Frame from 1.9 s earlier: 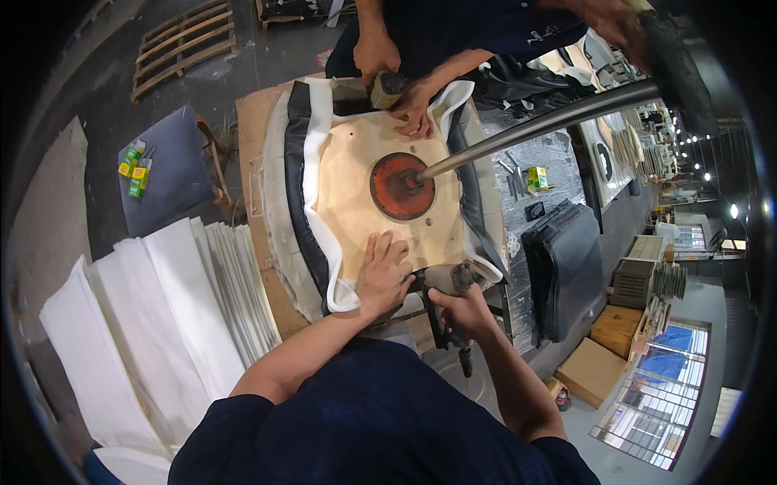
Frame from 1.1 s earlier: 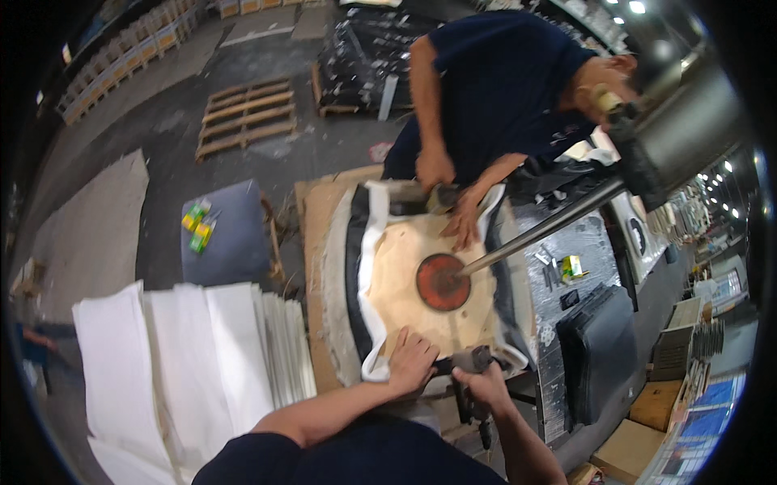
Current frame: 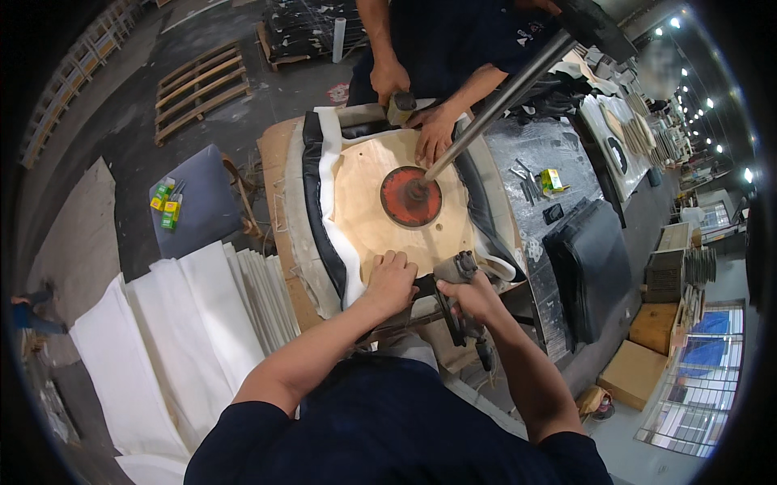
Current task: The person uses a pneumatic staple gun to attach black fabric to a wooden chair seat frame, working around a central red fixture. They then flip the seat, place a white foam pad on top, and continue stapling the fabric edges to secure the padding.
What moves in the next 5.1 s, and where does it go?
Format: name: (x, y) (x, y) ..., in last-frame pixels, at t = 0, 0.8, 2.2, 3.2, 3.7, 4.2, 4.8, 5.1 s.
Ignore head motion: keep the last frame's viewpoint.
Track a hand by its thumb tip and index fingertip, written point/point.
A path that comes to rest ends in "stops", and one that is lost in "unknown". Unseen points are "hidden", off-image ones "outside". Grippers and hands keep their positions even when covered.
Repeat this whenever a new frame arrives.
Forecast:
grey pneumatic staple gun: (455, 276) (453, 294) (452, 300) (446, 302) (445, 296) (437, 294) (479, 351) (514, 343)
left hand: (415, 290)/(413, 275) (420, 286)/(414, 279) (417, 283)/(414, 278) (416, 283)/(413, 280) (403, 293)/(392, 250) (398, 285)/(395, 249) (406, 333)/(416, 302) (414, 320)/(414, 295)
right hand: (438, 281)/(442, 286) (433, 294)/(438, 298) (426, 300)/(429, 296) (420, 301)/(424, 292) (417, 297)/(420, 295) (411, 301)/(416, 294) (463, 358)/(482, 337) (507, 342)/(515, 337)

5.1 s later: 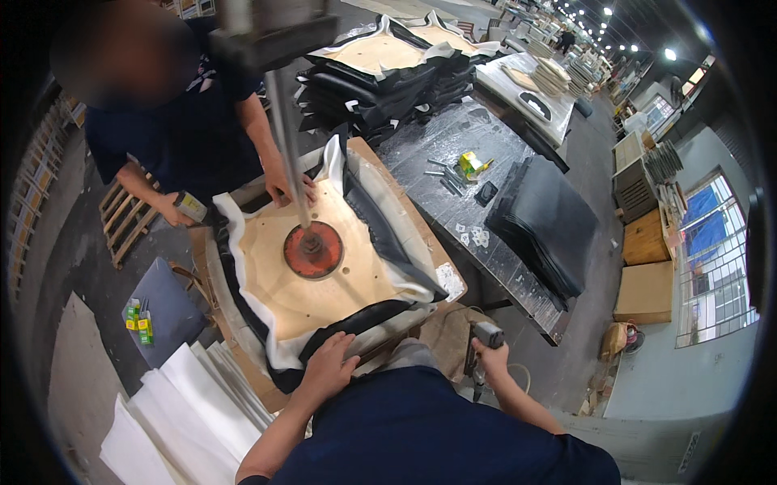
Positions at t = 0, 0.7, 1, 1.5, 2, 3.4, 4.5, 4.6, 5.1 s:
grey pneumatic staple gun: (486, 336) (473, 236) (468, 231) (473, 233) hidden (473, 230) stops
wooden chair seat with black cover: (313, 261) (319, 247) (328, 235) (312, 254) (305, 257) (304, 262) (288, 226) stops
padded square seat mold on wooden turntable: (388, 330) (388, 330) (363, 253) (388, 247) (391, 288) (382, 309) (379, 303) (347, 289) (347, 273)
left hand: (358, 359)/(351, 335) (391, 334)/(387, 334) (427, 296)/(415, 283) (416, 304)/(398, 294) (337, 350)/(311, 368) (284, 382)/(274, 380) (374, 332)/(366, 322) (388, 319)/(380, 307) (389, 320)/(381, 308)
right hand: (471, 341)/(479, 332) (468, 237)/(470, 231) (464, 225)/(464, 224) (465, 213)/(469, 209) (393, 175)/(388, 168) (411, 205)/(402, 200) (432, 243)/(433, 221) (430, 241)/(432, 219) (433, 253)/(434, 229)

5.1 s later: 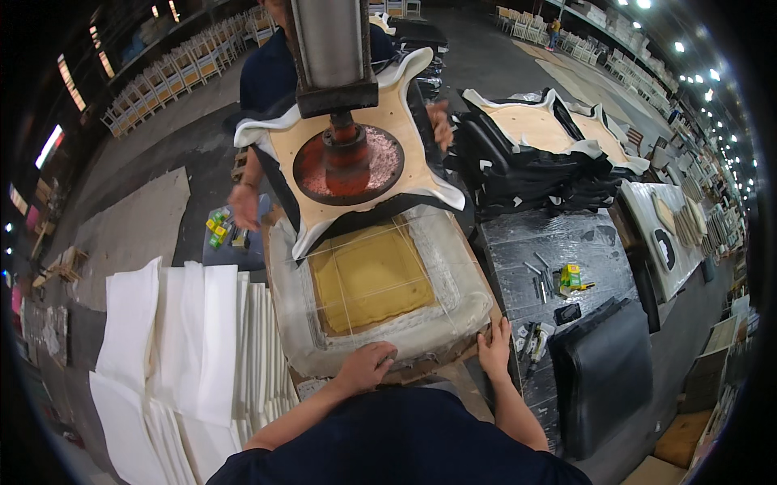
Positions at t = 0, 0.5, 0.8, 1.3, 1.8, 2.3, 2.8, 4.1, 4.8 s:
left hand: (391, 361)/(394, 348) (396, 359)/(399, 345) (402, 362)/(406, 347) (403, 362)/(406, 347) (405, 351)/(407, 330) (377, 333)/(367, 303) (393, 340)/(394, 318) (387, 337)/(371, 325) (373, 315)/(358, 302)
right hand: (478, 336)/(494, 316) (477, 337)/(493, 317) (476, 340)/(493, 321) (474, 343)/(491, 322) (475, 345)/(490, 324) (483, 343)/(494, 330) (560, 395)/(561, 395) (587, 396)/(580, 389) (581, 406)/(580, 404)

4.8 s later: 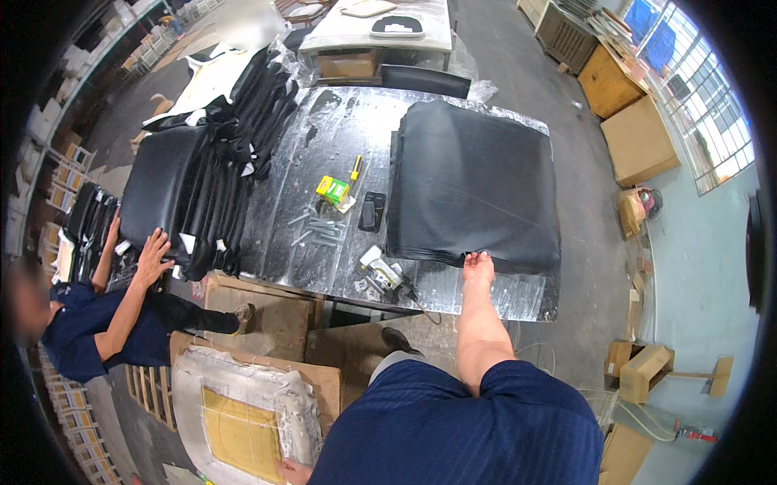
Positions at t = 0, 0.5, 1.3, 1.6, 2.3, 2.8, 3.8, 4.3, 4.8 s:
black fabric sheet: (476, 188) (466, 202) (477, 374) (303, 475) outside (243, 468) (247, 459) stops
left hand: (270, 445)/(260, 446) (282, 451)/(267, 450) (325, 464)/(302, 460) outside outside outside outside outside outside
right hand: (491, 251)/(488, 252) (545, 175)/(537, 186) (357, 290)/(380, 276) (188, 428)/(209, 426) (188, 465)/(197, 463) (243, 387)/(224, 363) (244, 397)/(249, 384) stops

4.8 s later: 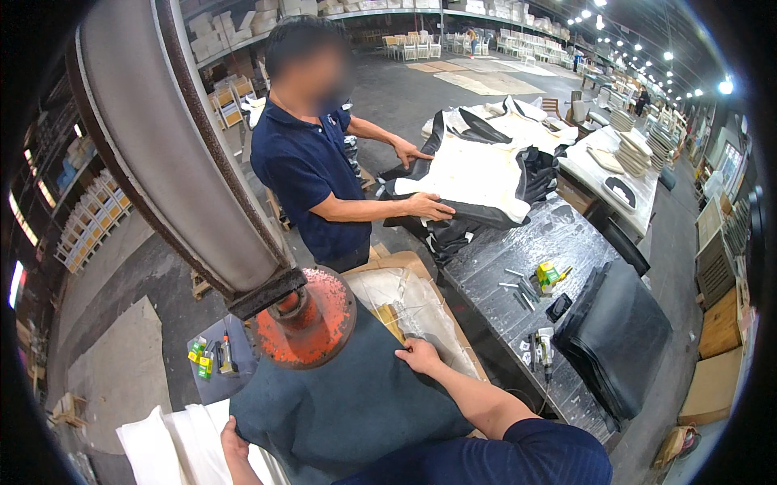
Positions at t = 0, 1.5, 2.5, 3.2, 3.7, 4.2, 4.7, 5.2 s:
black fabric sheet: (346, 398) (363, 370) (363, 379) stops
left hand: (228, 409)/(239, 407) (248, 335)/(249, 340) (268, 394)/(272, 399) (274, 419)/(276, 423) (287, 445)/(287, 438) (333, 459)/(319, 445) (388, 457)/(392, 449) (384, 461)/(396, 452)
right hand: (393, 352)/(404, 350) (439, 298)/(443, 297) (459, 330)/(464, 331) (474, 356)/(477, 352) (483, 374)/(485, 377) (484, 384)/(486, 382) stops

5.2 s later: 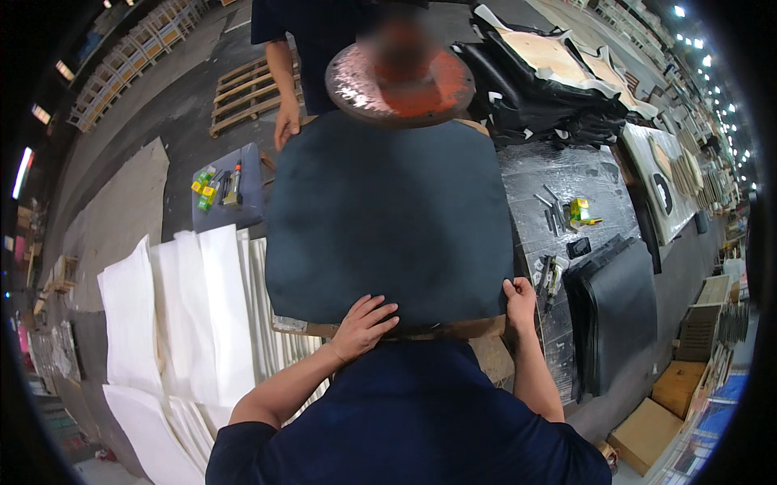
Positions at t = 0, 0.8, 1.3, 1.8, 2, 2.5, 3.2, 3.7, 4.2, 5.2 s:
black fabric sheet: (388, 224) (381, 219) (371, 229) (341, 238) stops
white foam sheet: (140, 434) (140, 434) (140, 434) (140, 434) (140, 434) (147, 450) (168, 446) (157, 444) (132, 450) (55, 320)
left hand: (382, 327)/(400, 318) (391, 332)/(405, 317) (375, 318)/(385, 298) (276, 311)/(266, 298) (177, 360)/(182, 354) (163, 437)/(166, 421) (216, 451)/(240, 439) (189, 468)/(190, 459) (138, 472)/(138, 462) (139, 413)/(117, 395)
right hand: (504, 279)/(506, 283) (412, 316)/(415, 307) (426, 315)/(430, 308) (437, 300)/(438, 292) (441, 290)/(440, 279) (403, 269)/(406, 258) (395, 269)/(398, 261) (392, 269)/(396, 263) (401, 266)/(404, 264) (126, 263)/(147, 267)

